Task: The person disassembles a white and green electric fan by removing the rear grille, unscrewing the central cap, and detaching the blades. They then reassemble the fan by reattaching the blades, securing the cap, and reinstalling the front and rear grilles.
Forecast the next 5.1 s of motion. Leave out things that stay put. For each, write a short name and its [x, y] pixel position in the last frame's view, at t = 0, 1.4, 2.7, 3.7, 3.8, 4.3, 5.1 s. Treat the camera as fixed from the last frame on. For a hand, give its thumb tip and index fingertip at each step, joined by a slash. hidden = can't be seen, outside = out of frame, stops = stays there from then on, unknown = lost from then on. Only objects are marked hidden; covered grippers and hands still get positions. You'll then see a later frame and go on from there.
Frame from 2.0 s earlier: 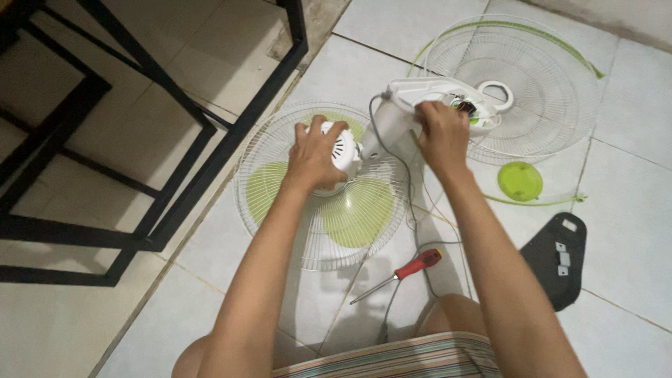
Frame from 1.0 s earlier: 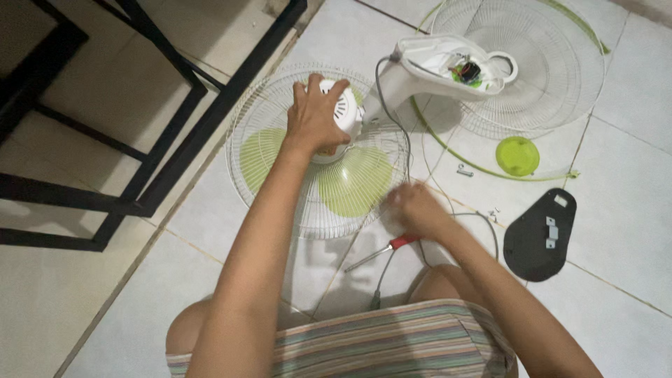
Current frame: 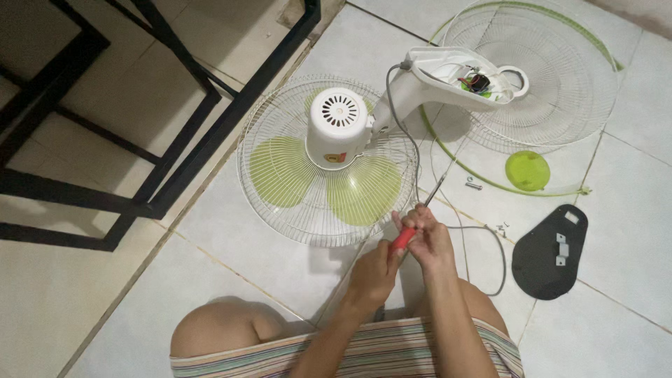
red-handled screwdriver: [414, 224] [399, 231] [379, 212] [383, 230] [382, 229] [384, 219] [400, 230]
left hand: [400, 250]/[393, 253] [396, 257]/[381, 249] [359, 218]/[356, 201] [358, 236]/[360, 220] [358, 235]/[358, 220] [370, 238]/[374, 224] [399, 245]/[387, 226]
right hand: [414, 222]/[419, 210] [439, 179]/[425, 187] [426, 207]/[412, 202] [425, 221]/[403, 219] [423, 223]/[403, 221] [410, 195]/[432, 152] [474, 147]/[466, 183]

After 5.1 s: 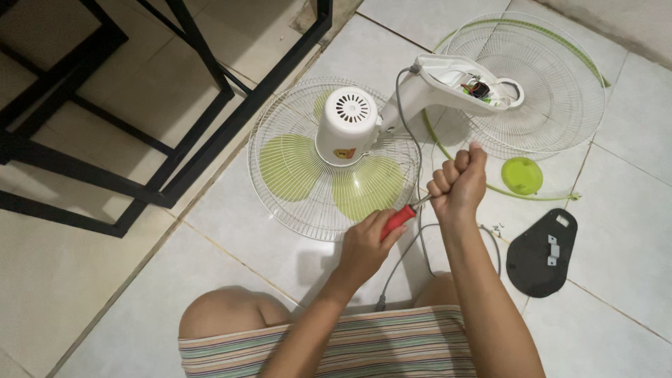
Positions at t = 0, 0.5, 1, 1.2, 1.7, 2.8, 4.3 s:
red-handled screwdriver: [411, 210] [400, 203] [415, 194] [408, 182] [404, 169] [401, 152] [413, 175]
white vented motor cover: [348, 124] [348, 124] [354, 125] [358, 124] stops
left hand: [405, 229]/[394, 212] [390, 246]/[387, 210] [370, 147]/[375, 83] [372, 148]/[378, 95] [377, 145]/[378, 97] [366, 149]/[372, 101] [365, 143]/[354, 88]
right hand: [478, 142]/[468, 174] [389, 215]/[380, 212] [422, 215]/[426, 194] [422, 200]/[418, 182] [408, 173]/[411, 166] [403, 157]/[424, 160] [420, 184]/[424, 179]

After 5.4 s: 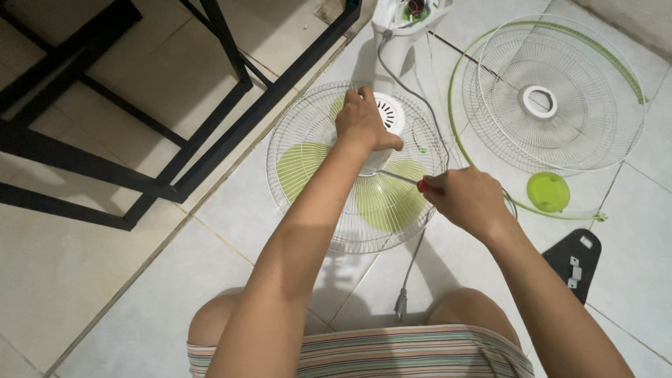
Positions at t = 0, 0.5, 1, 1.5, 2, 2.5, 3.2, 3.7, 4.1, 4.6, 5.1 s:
red-handled screwdriver: [419, 185] [400, 168] [423, 190] [419, 212] [434, 216] [441, 235] [424, 230] [424, 216] [432, 206] [420, 192] [412, 187]
white and green electric fan: [365, 161] [364, 160] [363, 160] [364, 162] [367, 165] [368, 174] [363, 176] stops
white vented motor cover: [378, 130] [378, 127] [372, 129] [370, 130] [375, 135] [384, 148] [390, 157] [395, 155] stops
left hand: [398, 149]/[360, 90] [402, 143]/[364, 87] [390, 139]/[362, 83] [387, 138]/[359, 87] [363, 163]/[402, 103] [400, 160]/[387, 107] [392, 192]/[406, 120] [404, 175]/[404, 119] [405, 183]/[407, 123] stops
right hand: [423, 191]/[425, 183] [408, 168]/[412, 162] [431, 202]/[433, 192] [425, 227]/[426, 212] [440, 231]/[444, 217] [451, 254]/[456, 238] [440, 252]/[427, 232] [440, 230]/[423, 220] [451, 217]/[436, 210] [433, 192]/[429, 194] [425, 180]/[422, 172]

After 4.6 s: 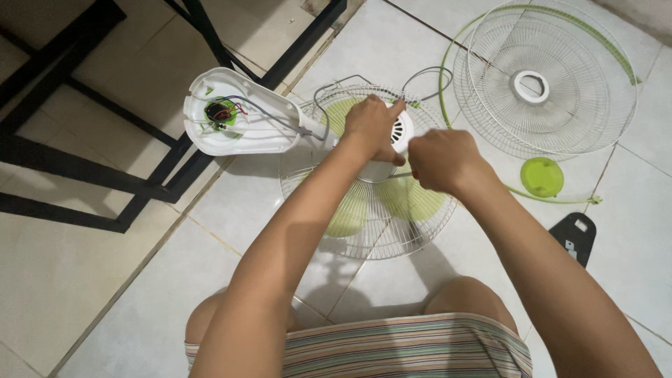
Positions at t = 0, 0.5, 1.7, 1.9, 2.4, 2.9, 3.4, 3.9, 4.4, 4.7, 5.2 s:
red-handled screwdriver: [412, 174] [403, 170] [423, 182] [421, 182] [406, 180] [394, 177] [417, 188] [439, 198] [408, 171] [394, 170] [430, 163]
left hand: [398, 166]/[397, 105] [398, 168]/[400, 106] [387, 178]/[405, 114] [386, 178]/[405, 115] [396, 180]/[405, 115] [396, 164]/[408, 105] [390, 176]/[407, 108] [381, 166]/[392, 97] [383, 168]/[391, 101] [390, 157]/[397, 100] [398, 151]/[387, 88]
right hand: [424, 173]/[421, 176] [416, 161]/[412, 154] [439, 183]/[427, 185] [438, 187]/[424, 187] [424, 180]/[420, 185] [420, 180]/[398, 180] [411, 194]/[410, 193] [451, 214]/[441, 200] [426, 168]/[406, 173] [400, 167]/[391, 169] [450, 169]/[436, 168]

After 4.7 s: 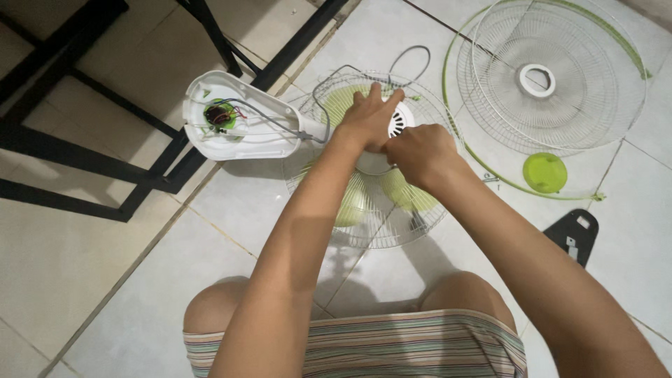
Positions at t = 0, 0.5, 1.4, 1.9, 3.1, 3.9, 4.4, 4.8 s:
red-handled screwdriver: [396, 166] [433, 160] [397, 184] hidden [393, 176] [409, 197] [436, 196] [446, 173]
white and green electric fan: [355, 159] [359, 161] [360, 175] [361, 171] [357, 167] [356, 171] [361, 172] [362, 171]
left hand: [392, 153]/[400, 95] [401, 147]/[391, 82] [376, 170]/[406, 95] [376, 150]/[408, 94] [369, 163]/[400, 94] [368, 154]/[393, 86] [368, 159]/[395, 88] [401, 170]/[418, 100]
right hand: [402, 164]/[393, 165] [454, 166]/[439, 165] [413, 192]/[401, 191] [392, 169]/[383, 161] [414, 186]/[412, 190] [423, 214]/[414, 200] [448, 214]/[440, 202] [462, 183]/[446, 177]

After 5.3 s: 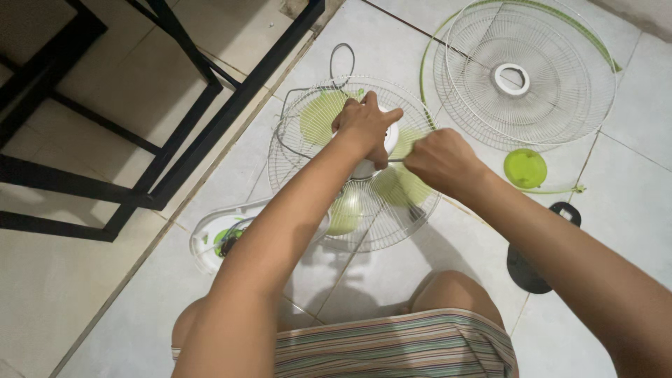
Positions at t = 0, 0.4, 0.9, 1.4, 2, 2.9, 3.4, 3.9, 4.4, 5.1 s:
red-handled screwdriver: [405, 161] [399, 163] [391, 165] [442, 161] [478, 204] [453, 219] [486, 213] [567, 198] stops
white and green electric fan: [346, 174] [344, 174] [340, 175] [341, 177] [338, 159] stops
white vented motor cover: [373, 139] [372, 138] [361, 142] [357, 144] [359, 114] [396, 130] [473, 214] [484, 216] [595, 168] [648, 223]
left hand: [376, 170]/[394, 116] [371, 166]/[396, 114] [357, 165]/[387, 118] [351, 160]/[379, 113] [350, 139]/[392, 71] [350, 149]/[385, 126] [417, 195]/[445, 195] [432, 201]/[437, 203] [414, 233]/[411, 231] [387, 232]/[385, 227]
right hand: [424, 164]/[432, 170] [404, 177]/[407, 181] [411, 173]/[415, 177] [463, 174]/[444, 165] [474, 218]/[485, 197] [440, 231]/[460, 209] [458, 250]/[530, 214] [479, 254]/[517, 231] [563, 191]/[611, 191] [609, 222]/[665, 227]

